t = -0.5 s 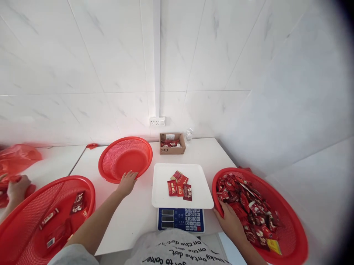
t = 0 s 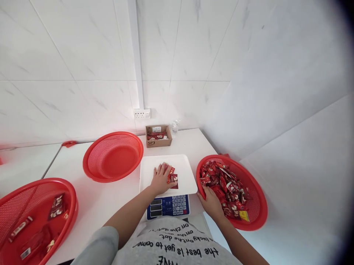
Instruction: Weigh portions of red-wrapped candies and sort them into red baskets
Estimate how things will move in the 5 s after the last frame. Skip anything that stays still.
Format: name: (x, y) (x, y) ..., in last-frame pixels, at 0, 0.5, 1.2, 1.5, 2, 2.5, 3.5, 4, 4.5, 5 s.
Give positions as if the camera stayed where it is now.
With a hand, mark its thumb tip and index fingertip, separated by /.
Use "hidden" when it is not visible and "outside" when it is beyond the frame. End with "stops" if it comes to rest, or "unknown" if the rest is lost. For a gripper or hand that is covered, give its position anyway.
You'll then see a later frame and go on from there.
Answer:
bunch of red candy packets: (170, 177) (168, 172) (133, 168) (118, 166) stops
small red candy packet: (169, 171) (169, 171) (169, 171) (171, 168) (151, 166) (132, 164) stops
red and white candy packet: hidden hidden hidden hidden hidden hidden hidden (212, 182) (186, 174) (158, 179)
square red candy packet: hidden hidden hidden hidden hidden hidden hidden hidden (193, 178) (174, 179)
left hand: (175, 184)/(170, 167) (170, 174)/(168, 170) (135, 154)/(129, 150) (174, 179)/(175, 171) (140, 164)/(143, 161) (155, 183)/(155, 179) (177, 196)/(176, 193) (178, 198)/(178, 195) (161, 201)/(164, 197) (151, 198)/(154, 191)
right hand: (199, 192)/(200, 186) (199, 192)/(200, 186) (200, 192)/(200, 186) (199, 192)/(201, 187) (199, 192)/(200, 186) (203, 188)/(199, 185) (203, 185)/(204, 177) (211, 184)/(209, 182) (187, 180)/(189, 180) (171, 183)/(174, 169)

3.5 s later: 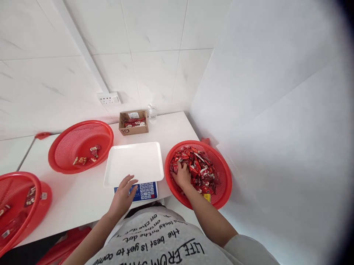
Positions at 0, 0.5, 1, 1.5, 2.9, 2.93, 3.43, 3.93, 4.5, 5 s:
red and white candy packet: hidden (180, 169) (147, 164) (123, 169) stops
square red candy packet: hidden hidden (154, 168) (140, 169) (132, 169) stops
left hand: (135, 186)/(138, 182) (135, 188)/(139, 184) (119, 191)/(124, 187) (113, 188)/(118, 181) (129, 183)/(136, 173) (129, 183)/(136, 173) (128, 183)/(136, 173) (128, 182)/(136, 173) (127, 182)/(136, 173) (129, 188)/(137, 174)
right hand: (173, 172)/(177, 164) (179, 171)/(178, 169) (147, 170)/(151, 169) (136, 173)/(142, 158) (185, 162)/(188, 157) (184, 164)/(187, 159) (184, 183)/(185, 173) unknown

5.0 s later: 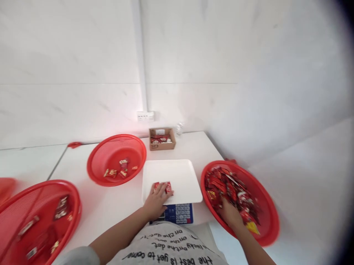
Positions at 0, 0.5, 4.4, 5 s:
left hand: (164, 208)/(172, 192) (166, 214)/(167, 192) (171, 193)/(172, 179) (156, 205)/(157, 191)
right hand: (220, 207)/(220, 196) (209, 179)/(210, 179) (212, 204)/(213, 208) (226, 199)/(226, 208)

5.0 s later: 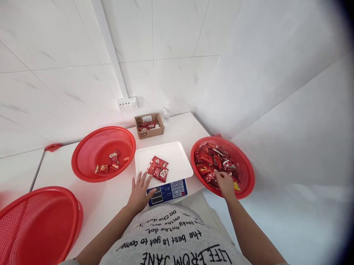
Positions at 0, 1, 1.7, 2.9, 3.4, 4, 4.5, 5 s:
square red candy packet: (163, 174) (163, 174) (163, 174) (166, 169) (166, 169) (166, 171) (166, 171) (168, 168)
red candy packet with white spots: (211, 177) (205, 168) stops
left hand: (154, 188)/(152, 176) (154, 192)/(151, 180) (159, 183)/(157, 170) (169, 177)/(169, 167) (168, 171)/(166, 162) (168, 169)/(164, 159) (167, 169)/(167, 160) (171, 168)/(166, 158)
right hand: (214, 170)/(215, 177) (207, 168)/(208, 164) stops

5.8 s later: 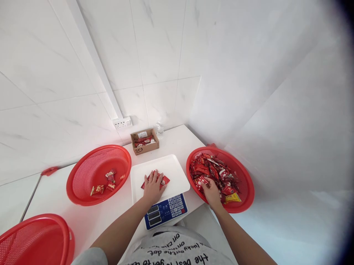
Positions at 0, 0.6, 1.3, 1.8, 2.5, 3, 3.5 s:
red and white candy packet: (145, 184) (146, 182) (146, 178) (146, 178) (147, 177) (149, 175) (154, 174)
left hand: (165, 185)/(162, 174) (168, 182)/(162, 172) (168, 181)/(165, 170) (166, 182)/(165, 172) (164, 180)/(163, 170) (162, 177)/(158, 169) (158, 175)/(155, 166)

